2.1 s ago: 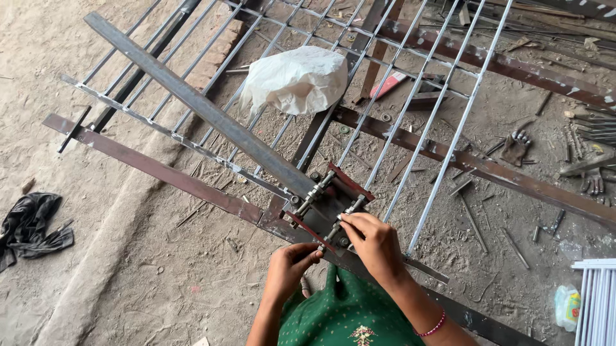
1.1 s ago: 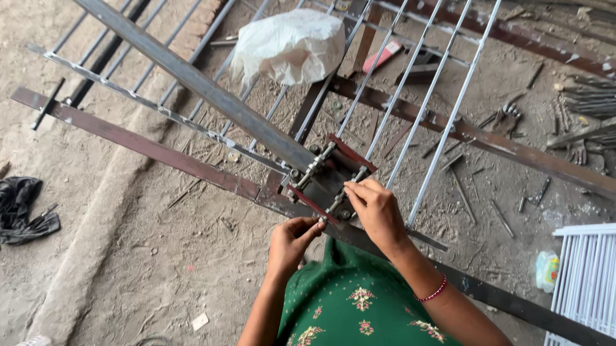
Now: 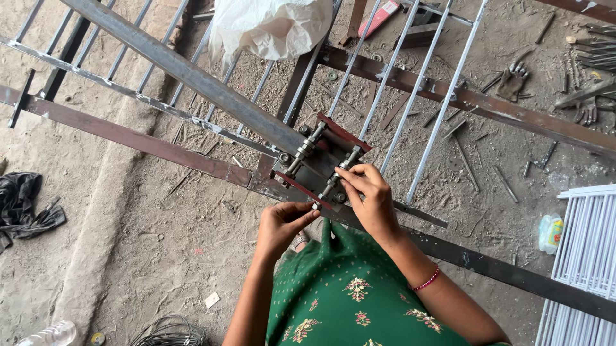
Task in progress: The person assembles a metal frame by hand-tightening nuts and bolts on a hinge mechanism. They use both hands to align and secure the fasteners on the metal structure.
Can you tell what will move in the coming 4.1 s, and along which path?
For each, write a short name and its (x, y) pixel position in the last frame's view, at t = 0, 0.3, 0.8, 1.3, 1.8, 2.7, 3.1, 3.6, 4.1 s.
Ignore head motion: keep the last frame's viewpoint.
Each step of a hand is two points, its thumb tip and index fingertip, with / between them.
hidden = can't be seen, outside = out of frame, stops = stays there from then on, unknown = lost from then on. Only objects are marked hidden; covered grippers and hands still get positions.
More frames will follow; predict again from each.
small silver nut: (316, 207) (315, 206) (315, 207) (316, 207) (316, 207) (312, 210) (308, 218) (304, 222) (303, 223)
left hand: (316, 213)/(312, 206) (315, 213)/(311, 206) (314, 213)/(309, 205) (316, 213)/(309, 208) (315, 212)/(310, 208) (310, 217)/(306, 212) (307, 223)/(303, 217) (303, 227)/(299, 221) (302, 227)/(299, 221)
right hand: (343, 182)/(337, 167) (341, 181)/(337, 167) (340, 182)/(335, 171) (344, 190)/(349, 177) (339, 185)/(349, 176) (340, 183)/(345, 182) (337, 193)/(348, 188) (334, 196)/(348, 196) (332, 196)/(348, 195)

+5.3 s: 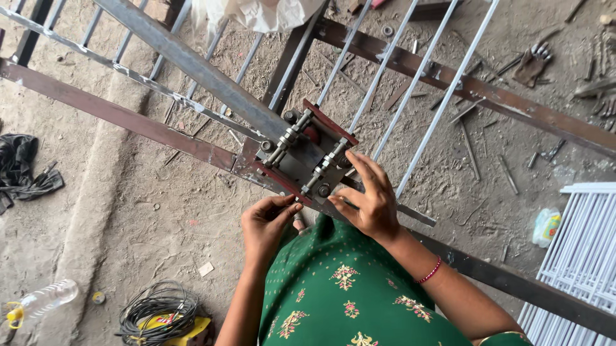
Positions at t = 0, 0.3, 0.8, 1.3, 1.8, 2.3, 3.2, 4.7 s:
right hand: (328, 200)/(335, 185) (320, 212)/(317, 177) (323, 212)/(324, 175) (307, 215)/(301, 169) (314, 214)/(310, 166) (309, 214)/(305, 166) (308, 202)/(302, 155) (325, 173)/(320, 170)

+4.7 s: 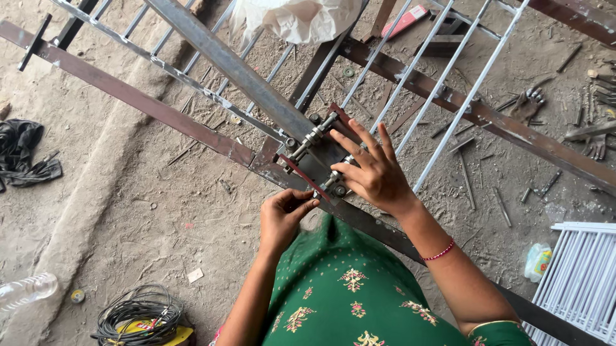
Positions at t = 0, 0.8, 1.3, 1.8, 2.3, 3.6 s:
right hand: (341, 175)/(337, 172) (353, 176)/(355, 162) (352, 170)/(342, 162) (347, 172)/(341, 163) (355, 168)/(340, 163) (355, 175)/(343, 166)

